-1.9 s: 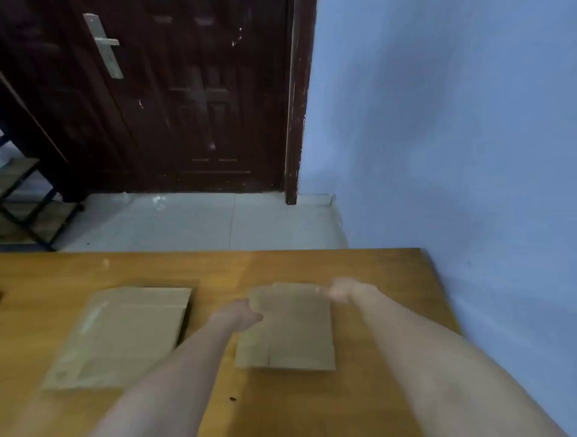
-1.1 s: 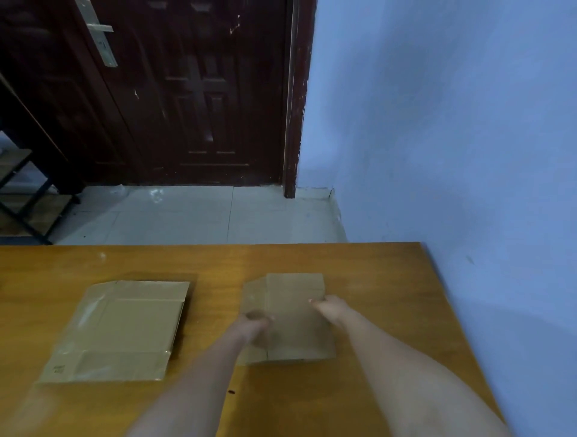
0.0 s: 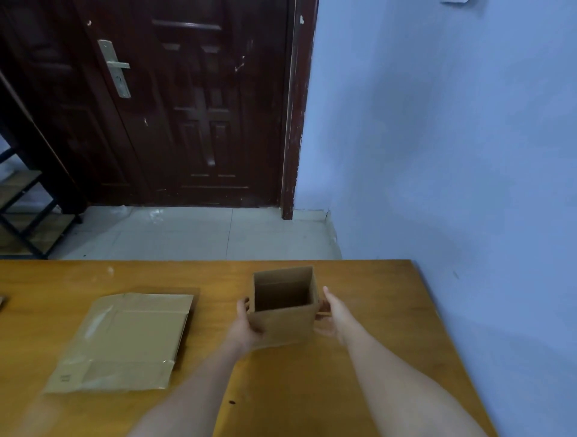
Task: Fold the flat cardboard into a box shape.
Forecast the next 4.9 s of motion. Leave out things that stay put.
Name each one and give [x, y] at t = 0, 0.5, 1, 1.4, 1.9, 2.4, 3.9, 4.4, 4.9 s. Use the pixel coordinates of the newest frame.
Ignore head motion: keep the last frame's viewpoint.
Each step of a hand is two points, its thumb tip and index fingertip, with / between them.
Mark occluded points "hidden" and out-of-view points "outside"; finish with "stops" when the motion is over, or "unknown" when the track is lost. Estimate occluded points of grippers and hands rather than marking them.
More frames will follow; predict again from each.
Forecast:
small brown cardboard box: [283, 309] [282, 315] [282, 317] [282, 317] [282, 316] [281, 321] [276, 319] stops
left hand: [266, 335]/[245, 295] [263, 344]/[241, 301] [243, 290]/[241, 280] [253, 296]/[250, 287] [262, 305]/[251, 275] [272, 297]/[260, 300] [272, 311]/[260, 303] [278, 314]/[262, 297] [270, 325]/[264, 295]
right hand: [322, 290]/[313, 304] [313, 303]/[307, 316] [317, 292]/[311, 302] [314, 294]/[308, 302] [299, 304]/[309, 302] [300, 307]/[309, 304] [280, 320]/[287, 287] [277, 328]/[288, 286] [276, 328]/[289, 285]

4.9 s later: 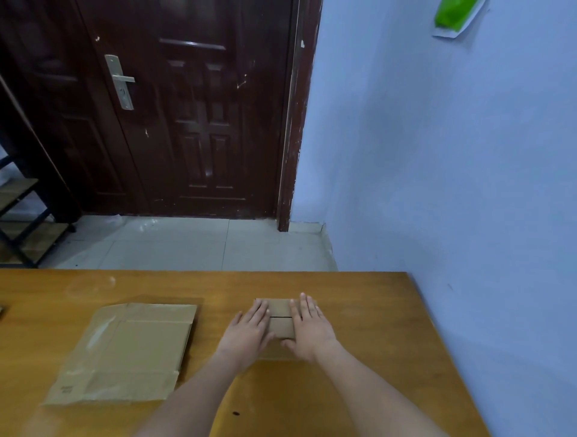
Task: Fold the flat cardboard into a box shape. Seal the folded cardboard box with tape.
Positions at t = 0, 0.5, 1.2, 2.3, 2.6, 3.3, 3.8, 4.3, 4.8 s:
left hand: [279, 333]/[270, 305] [270, 325]/[271, 293] [230, 252]/[224, 220] outside outside outside outside outside outside
right hand: [281, 337]/[294, 296] [281, 327]/[293, 292] [250, 259]/[262, 231] outside outside outside outside outside [37, 314]/[46, 305]

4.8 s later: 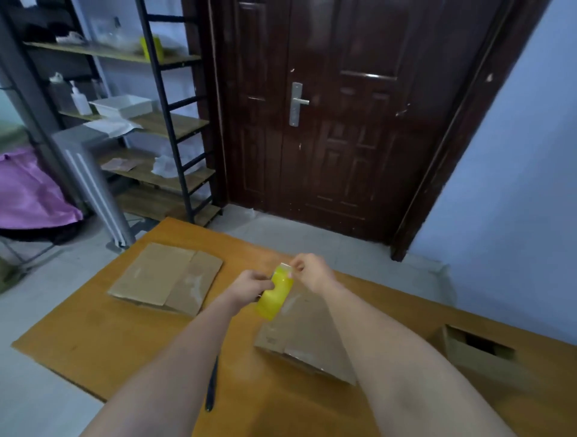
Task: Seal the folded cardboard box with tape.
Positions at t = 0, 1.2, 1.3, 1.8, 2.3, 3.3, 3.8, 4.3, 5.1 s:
yellow roll of packing tape: [275, 292] [422, 305] [429, 305] [508, 316] [498, 292] [537, 296] [569, 303] outside outside
left hand: [271, 288]/[271, 289] [413, 293]/[399, 291] [419, 285]/[396, 272] [484, 277]/[480, 278] [493, 256]/[489, 263] [491, 245]/[479, 257] [516, 267]/[519, 275] [539, 249]/[548, 253] [494, 288]/[487, 289]
right hand: [289, 276]/[291, 271] [419, 268]/[414, 269] [423, 269]/[415, 269] [484, 263]/[474, 260] [499, 273]/[492, 281] [515, 274]/[509, 277] [533, 271]/[533, 285] outside/[572, 298] outside

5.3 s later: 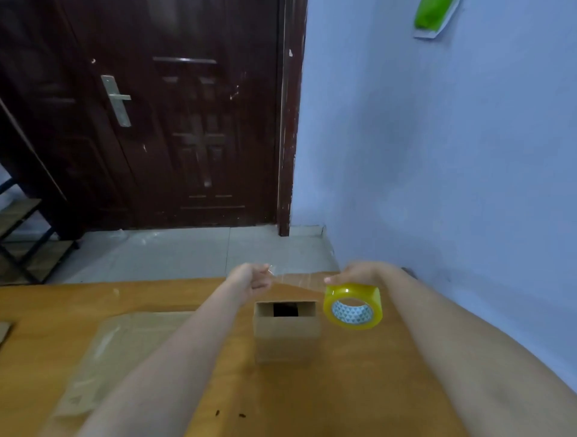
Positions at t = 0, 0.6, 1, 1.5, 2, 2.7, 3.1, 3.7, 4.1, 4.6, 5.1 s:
yellow roll of packing tape: [352, 305] [351, 309] [344, 310] [343, 317] [336, 315] [331, 313] [334, 313] [333, 305] [330, 305] [325, 305] [322, 305]
left hand: [268, 271]/[270, 272] [272, 285]/[274, 287] [266, 288]/[272, 294] [270, 292]/[263, 302] [268, 295]/[261, 301] [252, 306]/[254, 312] [254, 312]/[255, 319] [251, 309]/[253, 316] [248, 297]/[248, 304] [249, 301]/[249, 305] [250, 307]/[248, 309]
right hand: [321, 282]/[339, 288] [323, 285]/[338, 291] [317, 286]/[333, 294] [311, 309]/[327, 302] [305, 315]/[305, 311] [303, 320]/[303, 313] [302, 319]/[308, 310] [299, 303]/[308, 289] [297, 303]/[307, 291] [295, 297]/[301, 283] [293, 301]/[300, 287]

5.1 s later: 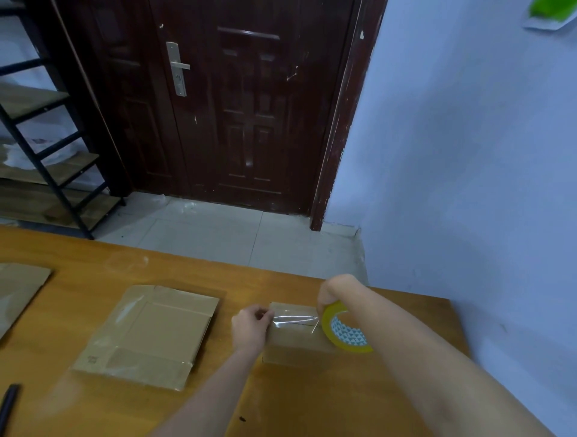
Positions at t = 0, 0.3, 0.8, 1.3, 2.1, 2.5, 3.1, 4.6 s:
small brown cardboard box: [296, 334] [295, 335] [295, 335] [298, 339] [301, 335] [303, 338] [307, 343] [307, 353]
yellow roll of packing tape: [349, 328] [349, 328] [344, 328] [342, 328] [354, 323] [365, 331] [380, 355] [363, 366]
left hand: [270, 311]/[268, 312] [269, 309]/[265, 310] [271, 309]/[249, 301] [256, 367]/[275, 341] [277, 334]/[286, 305] [274, 334]/[288, 304] [302, 327]/[294, 321] [328, 355]/[325, 334]
right hand: [317, 316]/[327, 300] [318, 315]/[327, 300] [316, 316]/[324, 299] [318, 315]/[324, 297] [328, 311]/[333, 295] [330, 321]/[345, 304] [340, 341]/[358, 324] [344, 357]/[354, 348]

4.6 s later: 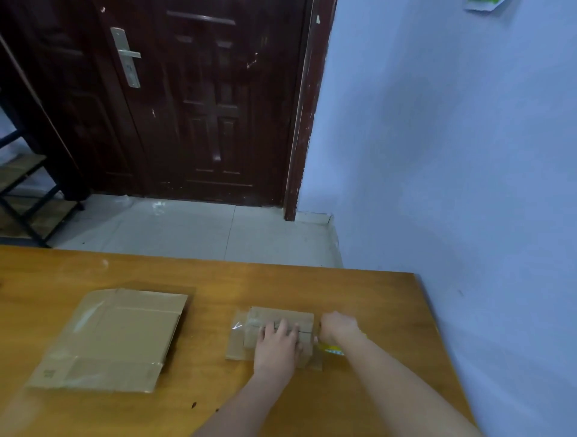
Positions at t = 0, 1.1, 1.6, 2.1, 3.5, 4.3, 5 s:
small brown cardboard box: [279, 338] [266, 342] [262, 343] [259, 345] [274, 340] stops
black utility knife: outside outside outside outside [268, 324] [324, 300] [337, 358]
left hand: [299, 337]/[296, 317] [237, 314]/[243, 306] outside outside [275, 322]/[270, 326] [290, 333]/[292, 321] [289, 342]/[300, 326]
right hand: [316, 337]/[326, 328] [265, 322]/[271, 314] unknown

